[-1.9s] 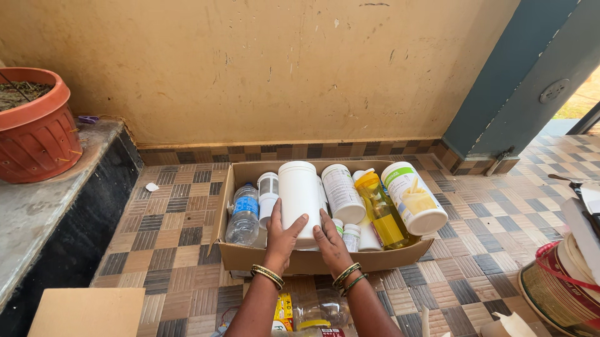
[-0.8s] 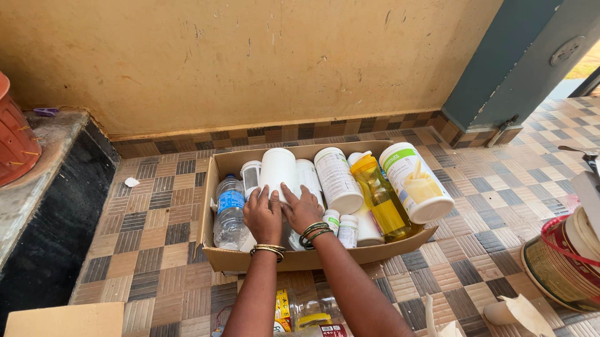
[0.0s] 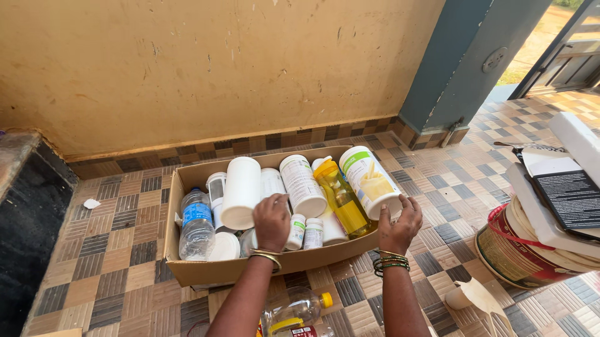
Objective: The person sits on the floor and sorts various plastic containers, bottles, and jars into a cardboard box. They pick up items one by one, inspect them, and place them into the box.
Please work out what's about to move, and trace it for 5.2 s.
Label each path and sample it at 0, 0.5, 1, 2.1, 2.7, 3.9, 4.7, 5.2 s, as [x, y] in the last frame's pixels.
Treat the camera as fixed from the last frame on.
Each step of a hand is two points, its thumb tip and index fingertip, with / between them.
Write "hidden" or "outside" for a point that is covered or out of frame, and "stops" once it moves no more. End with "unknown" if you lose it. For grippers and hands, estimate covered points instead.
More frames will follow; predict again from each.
white canister with green-striped label: [371, 182] [366, 182] [366, 193] [368, 272] [359, 296] [273, 306] [275, 289] [263, 283]
left hand: [287, 207]/[286, 194] [370, 184]/[353, 174] [365, 198]/[350, 187] [354, 300]/[355, 262] [356, 317]/[348, 281] [254, 320]/[259, 290] [250, 305]/[252, 277] [235, 297]/[237, 271]
right hand: [382, 207]/[402, 196] [391, 193]/[401, 186] [366, 229]/[392, 207] [381, 323]/[402, 270] outside/[398, 293] outside/[301, 310] outside/[307, 287] outside/[291, 276]

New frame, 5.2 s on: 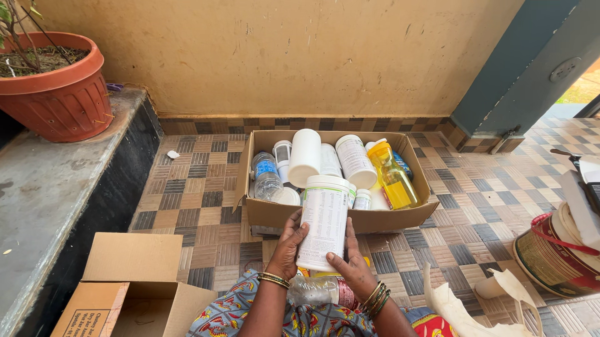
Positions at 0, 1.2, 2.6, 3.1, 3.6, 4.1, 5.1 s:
white canister with green-striped label: [323, 223] [286, 156] [280, 146] [276, 149] stops
yellow plastic water bottle: [392, 175] [392, 175] [392, 175] [392, 175] [392, 175] [392, 175] [388, 160]
left hand: [306, 224]/[305, 209] [276, 169]/[265, 155] [261, 152]/[264, 147] [262, 158]/[262, 154] [265, 161]/[261, 153] [267, 165]/[259, 157] [269, 180]/[263, 166]
right hand: [328, 254]/[349, 219] [299, 171]/[306, 158] [275, 155]/[298, 149] [271, 156]/[292, 149] [283, 166]/[289, 151] [327, 180]/[328, 169] [384, 193]/[410, 166]

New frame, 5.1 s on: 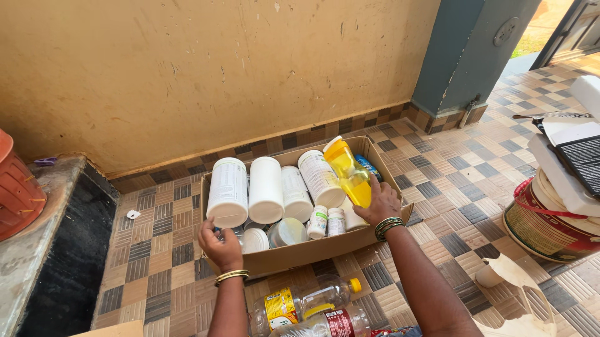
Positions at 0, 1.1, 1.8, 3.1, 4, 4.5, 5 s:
yellow plastic water bottle: [349, 174] [310, 265] [307, 266] [295, 177] [297, 184] stops
left hand: [225, 229]/[214, 216] [298, 241]/[289, 208] [295, 245]/[296, 231] [300, 208]/[287, 191] [300, 222]/[294, 198] [302, 222]/[296, 198] [312, 235]/[310, 218]
right hand: [354, 209]/[374, 173] [326, 300]/[334, 246] [319, 310]/[336, 259] [315, 185]/[314, 176] [301, 194]/[312, 172] [298, 197]/[310, 174] [303, 196]/[315, 174]

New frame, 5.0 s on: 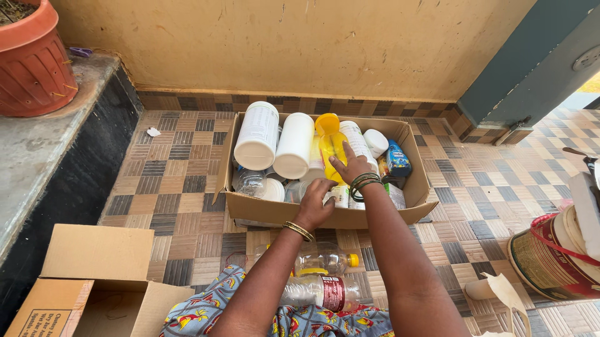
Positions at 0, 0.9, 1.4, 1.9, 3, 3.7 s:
clear bottle with red label: [319, 292] [319, 292] [332, 283] [326, 235] [402, 207] [412, 210]
clear bottle with yellow label and cap: [309, 262] [309, 262] [309, 262] [309, 262] [328, 261] [447, 265]
left hand: [332, 199]/[336, 183] [330, 303]/[341, 263] [323, 302]/[333, 271] [347, 263]/[361, 245] [303, 249]/[287, 249] [398, 240]/[395, 223]
right hand: [331, 159]/[348, 141] [357, 278]/[359, 258] [350, 286]/[350, 263] [349, 289]/[370, 245] [384, 262]/[400, 235] [389, 262]/[425, 239]

